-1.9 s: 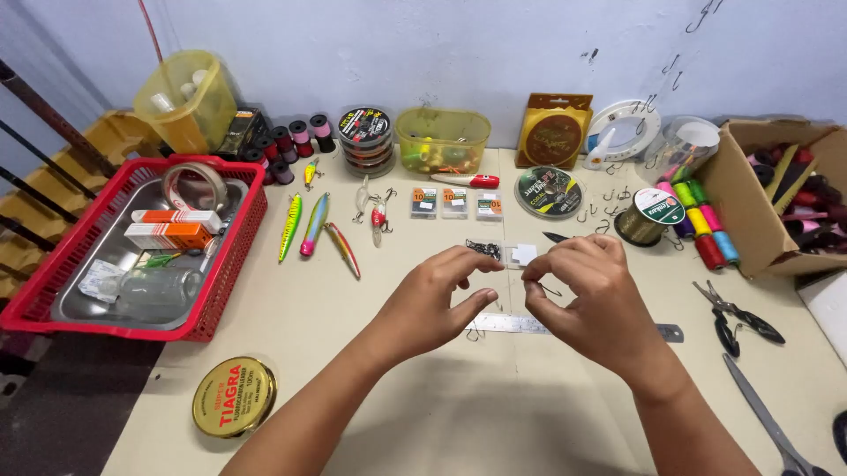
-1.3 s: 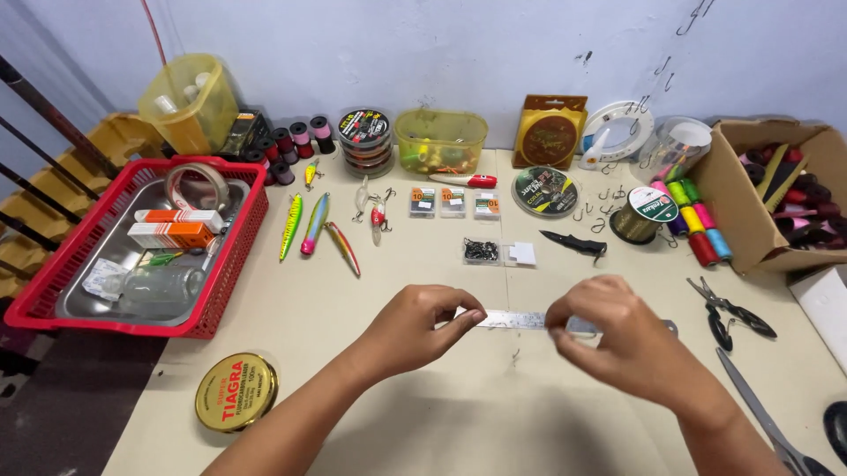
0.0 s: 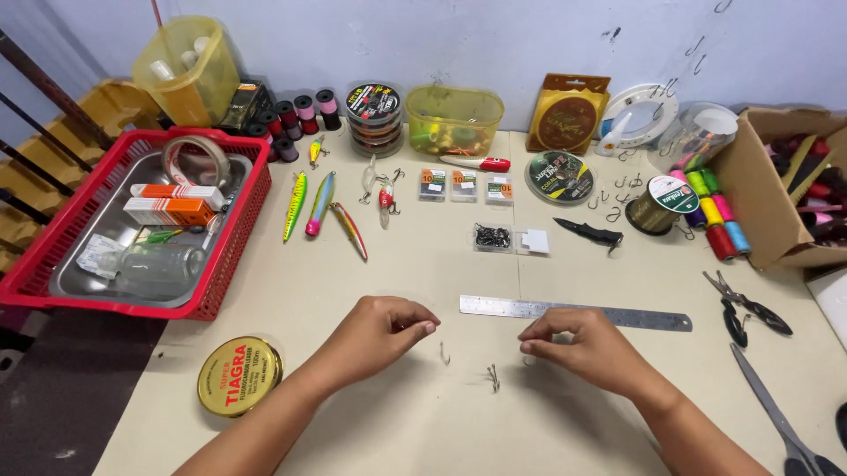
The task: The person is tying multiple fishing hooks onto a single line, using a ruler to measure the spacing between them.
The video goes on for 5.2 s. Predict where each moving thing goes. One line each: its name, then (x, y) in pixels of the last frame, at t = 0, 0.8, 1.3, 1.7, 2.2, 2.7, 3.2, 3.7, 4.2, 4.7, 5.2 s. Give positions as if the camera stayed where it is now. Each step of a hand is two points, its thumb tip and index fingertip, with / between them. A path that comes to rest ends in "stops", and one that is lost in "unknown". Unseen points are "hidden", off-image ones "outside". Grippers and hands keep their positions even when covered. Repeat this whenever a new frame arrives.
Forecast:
clear fishing line with tied hooks: (487, 362) (531, 307) (528, 307) (529, 305) (530, 300) (526, 304) (521, 305) (523, 337) (530, 348) stops
left hand: (429, 326)/(435, 332) (442, 287)/(443, 286) (438, 287)/(440, 286) (438, 286)/(439, 287) (438, 284)/(441, 280) (442, 294)/(446, 294) (452, 305)/(458, 301) (454, 321)/(453, 322) (452, 320)/(452, 324) (455, 316)/(456, 319) (455, 316)/(456, 317)
right hand: (523, 345)/(522, 345) (602, 304)/(599, 296) (607, 303)/(607, 297) (610, 299)/(606, 295) (610, 298)/(607, 296) (605, 299)/(602, 297) (603, 305)/(599, 304) (596, 334)/(590, 335) (593, 348)/(587, 346) (585, 340)/(579, 334) (589, 341)/(584, 334)

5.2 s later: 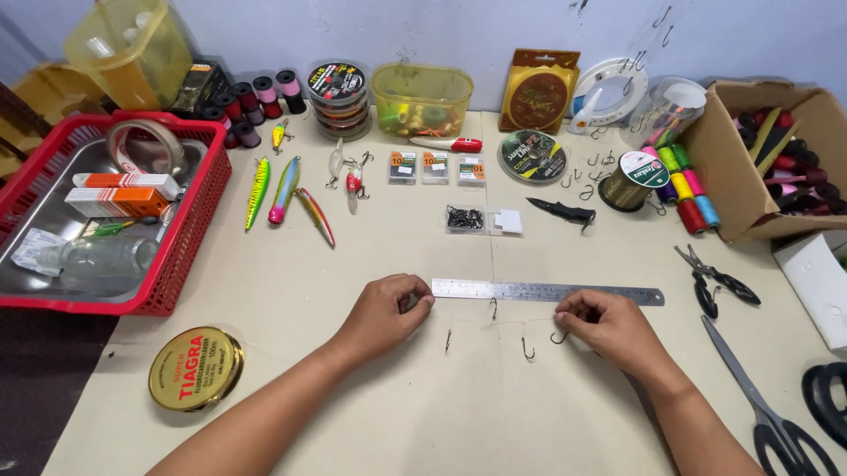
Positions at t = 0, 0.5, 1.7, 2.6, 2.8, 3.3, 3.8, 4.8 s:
clear fishing line with tied hooks: (504, 327) (506, 325) (511, 317) (510, 308) (511, 306) (498, 307) (501, 308) (521, 299)
left hand: (426, 301)/(427, 302) (437, 303)/(441, 300) (433, 308)/(435, 305) (430, 304)/(433, 302) (430, 303)/(433, 302) (450, 333)/(447, 273) (453, 339)/(440, 270) (431, 282)/(432, 280)
right hand: (563, 321)/(558, 315) (559, 321)/(555, 316) (572, 301)/(564, 301) (587, 292)/(587, 289) (583, 291)/(580, 290) (579, 299)/(572, 297) (574, 301)/(568, 301) (607, 277)/(608, 275)

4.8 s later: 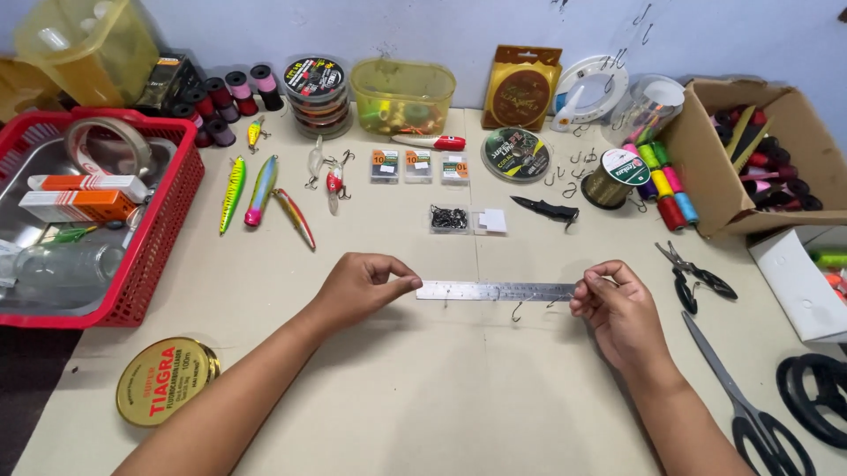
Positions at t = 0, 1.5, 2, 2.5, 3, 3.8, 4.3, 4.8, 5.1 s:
clear fishing line with tied hooks: (506, 299) (449, 291) stops
black fishing hook: hidden hidden hidden hidden hidden (453, 195) (449, 187) (425, 257) (414, 262)
left hand: (414, 284)/(415, 282) (427, 301)/(421, 300) (428, 294)/(424, 295) (428, 292)/(423, 293) (426, 294)/(421, 294) (426, 296)/(421, 294) (425, 294)/(420, 296) (413, 270)/(414, 260) (405, 265)/(409, 263)
right hand: (590, 275)/(591, 273) (462, 221)/(449, 214) (467, 206)/(463, 208) (463, 205)/(455, 202) (455, 206)/(459, 213) (463, 188)/(456, 189) (450, 186)/(444, 189) (434, 257)/(432, 247) (427, 268)/(425, 261)

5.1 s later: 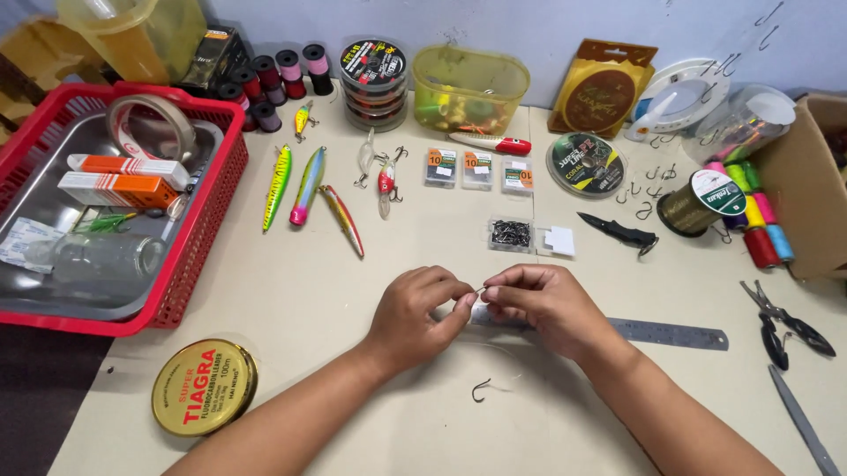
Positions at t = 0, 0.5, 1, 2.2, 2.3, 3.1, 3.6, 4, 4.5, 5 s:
black fishing hook: (479, 291) (484, 291) (489, 287) (511, 283) stops
left hand: (471, 296)/(474, 293) (472, 291)/(477, 288) (476, 292)/(478, 278) (460, 290)/(470, 284) (462, 290)/(472, 285) (485, 324)/(502, 276) (486, 324)/(504, 280) (481, 323)/(504, 309) (479, 323)/(496, 318) (480, 321)/(495, 314)
right hand: (489, 295)/(486, 286) (497, 300)/(491, 290) (502, 293)/(495, 285) (529, 229)/(523, 222) (536, 231)/(527, 224) (502, 274)/(508, 253) (515, 265)/(518, 247) (534, 234)/(523, 224) (521, 233)/(514, 236) (521, 228)/(520, 225)

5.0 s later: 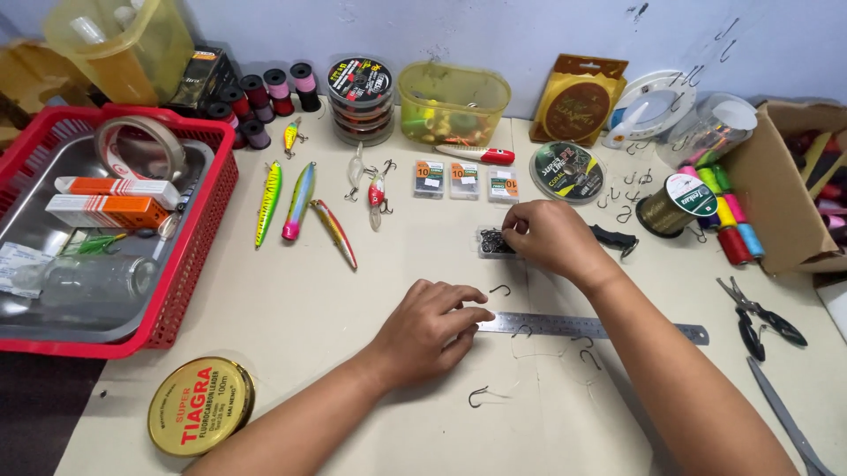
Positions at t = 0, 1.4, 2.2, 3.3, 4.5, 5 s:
left hand: (473, 325)/(487, 318) (472, 322)/(488, 275) (473, 321)/(490, 288) (473, 319)/(486, 285) (491, 235)/(495, 228) (497, 229)/(498, 226)

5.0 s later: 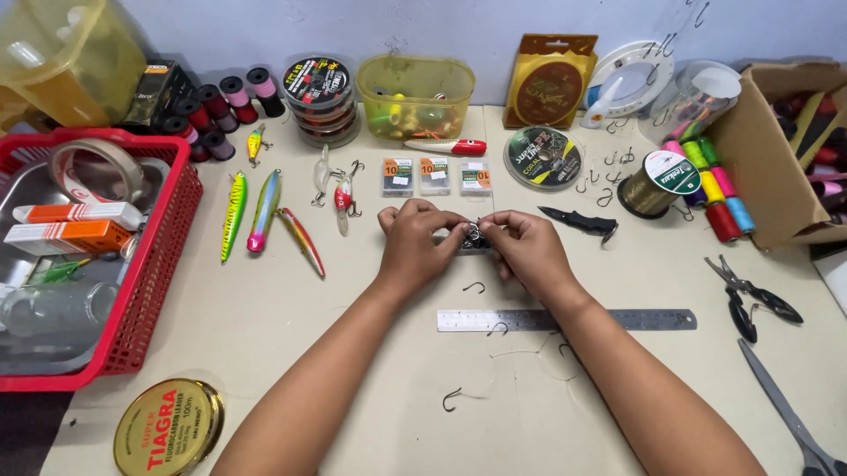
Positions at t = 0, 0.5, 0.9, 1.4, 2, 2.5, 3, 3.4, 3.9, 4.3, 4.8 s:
left hand: (464, 226)/(465, 224) (469, 228)/(473, 211) (470, 229)/(476, 217) (471, 229)/(475, 218) (433, 204)/(442, 210) (433, 203)/(446, 203) (462, 233)/(467, 225) (459, 229)/(460, 228) (459, 227)/(462, 229) (458, 223)/(462, 224) (437, 203)/(447, 193)
right hand: (487, 230)/(483, 228) (490, 218)/(486, 216) (489, 226)/(491, 227) (486, 232)/(488, 232) (490, 233)/(490, 229) (477, 256)/(475, 248) (485, 231)/(479, 228) (484, 226)/(480, 218) (479, 230)/(478, 225) (482, 227)/(480, 223) (488, 225)/(487, 220)

